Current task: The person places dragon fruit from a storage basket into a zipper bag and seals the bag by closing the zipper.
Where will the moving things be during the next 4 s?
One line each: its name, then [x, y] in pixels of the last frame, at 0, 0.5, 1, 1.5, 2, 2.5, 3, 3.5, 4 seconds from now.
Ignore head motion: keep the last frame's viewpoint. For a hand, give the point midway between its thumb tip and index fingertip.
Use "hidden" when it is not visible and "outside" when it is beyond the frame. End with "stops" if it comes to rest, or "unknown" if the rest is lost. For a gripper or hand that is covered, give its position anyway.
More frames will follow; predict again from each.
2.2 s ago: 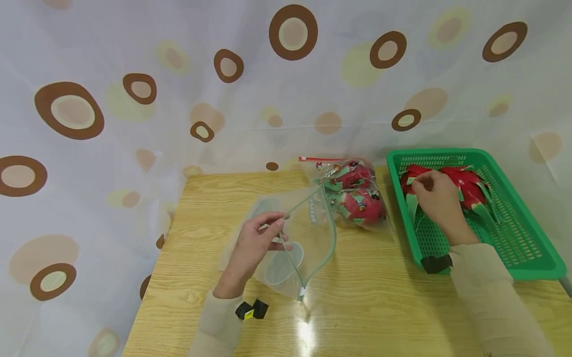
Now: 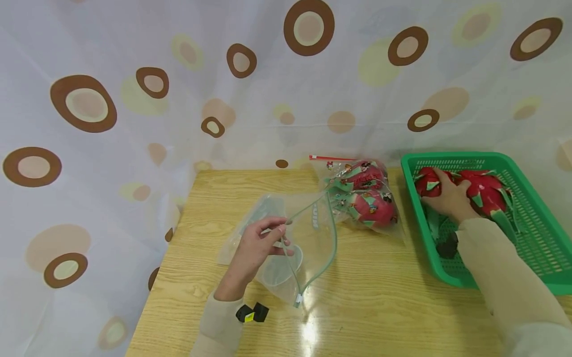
red dragon fruit: [432, 185] [440, 177] [447, 177] [454, 181] [449, 188] [425, 199] [402, 217] [367, 239] [347, 254]
left hand: [295, 223] [295, 223] [296, 223] [298, 223] [299, 223] [300, 223] [305, 225] [309, 227] [316, 233]
right hand: [431, 181] [445, 171] [452, 169] [462, 170] [461, 181] [439, 192] [412, 209] [379, 229] [360, 242]

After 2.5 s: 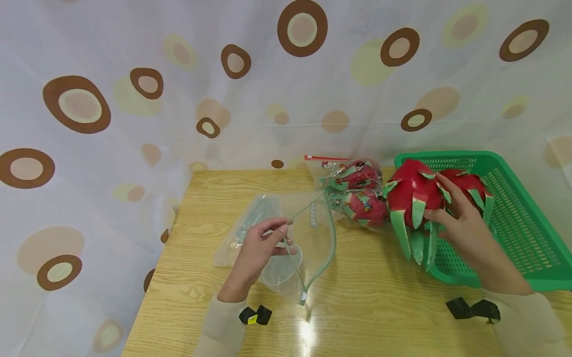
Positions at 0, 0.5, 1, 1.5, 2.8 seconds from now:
red dragon fruit: [415, 197] [387, 215] [355, 238] [339, 254] [332, 262]
left hand: [295, 223] [300, 224] [304, 226] [311, 232] [330, 250]
right hand: [431, 191] [405, 207] [372, 227] [354, 241] [342, 248]

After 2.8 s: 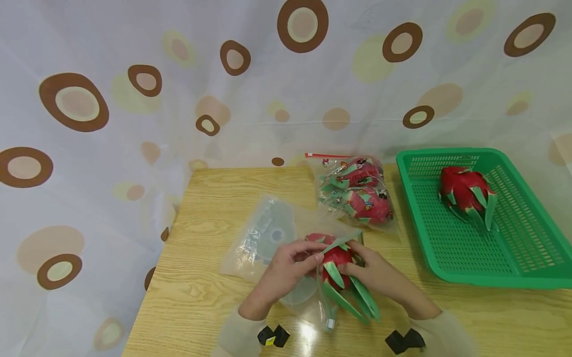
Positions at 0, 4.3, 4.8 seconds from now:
clear zipper bag with green zip: [284, 250] [304, 247] [297, 249]
left hand: [331, 249] [349, 263] [343, 250]

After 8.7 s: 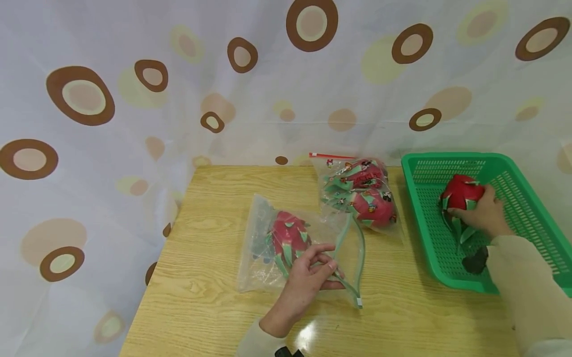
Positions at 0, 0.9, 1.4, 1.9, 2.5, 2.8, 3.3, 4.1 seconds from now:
red dragon fruit: [462, 197] [461, 203] [460, 198] [459, 199] [456, 199] [449, 203] [435, 214] [409, 236]

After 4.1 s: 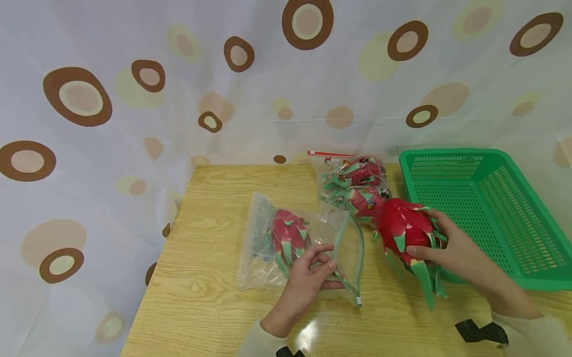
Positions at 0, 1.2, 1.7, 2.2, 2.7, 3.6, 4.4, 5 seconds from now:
clear zipper bag with green zip: [300, 247] [298, 247] [297, 247] [297, 247] [296, 247] [293, 245] [290, 249] [289, 250]
red dragon fruit: [407, 232] [354, 252] [344, 244] [341, 240] [338, 237] [331, 235] [329, 253] [324, 259]
left hand: [341, 251] [343, 253] [346, 255] [351, 270] [348, 271] [337, 263] [325, 251] [318, 249]
right hand: [417, 224] [362, 242] [356, 232] [355, 230] [353, 227] [341, 229] [339, 237] [342, 228]

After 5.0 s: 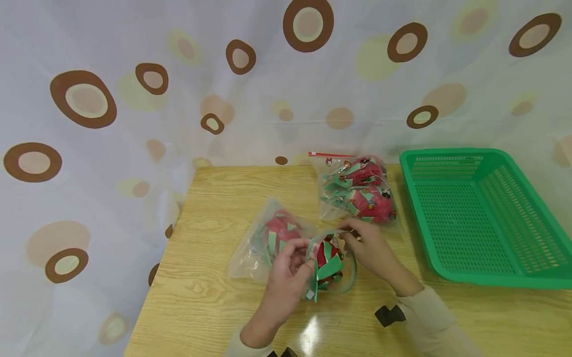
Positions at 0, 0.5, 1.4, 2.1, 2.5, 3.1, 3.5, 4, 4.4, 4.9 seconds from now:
clear zipper bag with green zip: [291, 251] [294, 246] [296, 249] [296, 250] [296, 250] [298, 247] [304, 239] [318, 228] [321, 224] [330, 233]
red dragon fruit: [282, 234] [282, 234] [282, 234] [282, 234] [282, 234] [274, 239] [278, 241] [294, 248] [295, 253] [310, 267]
red dragon fruit: [326, 260] [322, 258] [320, 261] [321, 262] [321, 262] [315, 259] [314, 250] [319, 235] [324, 228] [345, 246]
left hand: [320, 249] [318, 249] [329, 300] [333, 302] [332, 305] [314, 298] [296, 274] [274, 248] [258, 226] [265, 208]
right hand: [343, 228] [348, 215] [347, 214] [350, 216] [352, 215] [358, 210] [364, 203] [378, 192] [390, 182] [404, 178]

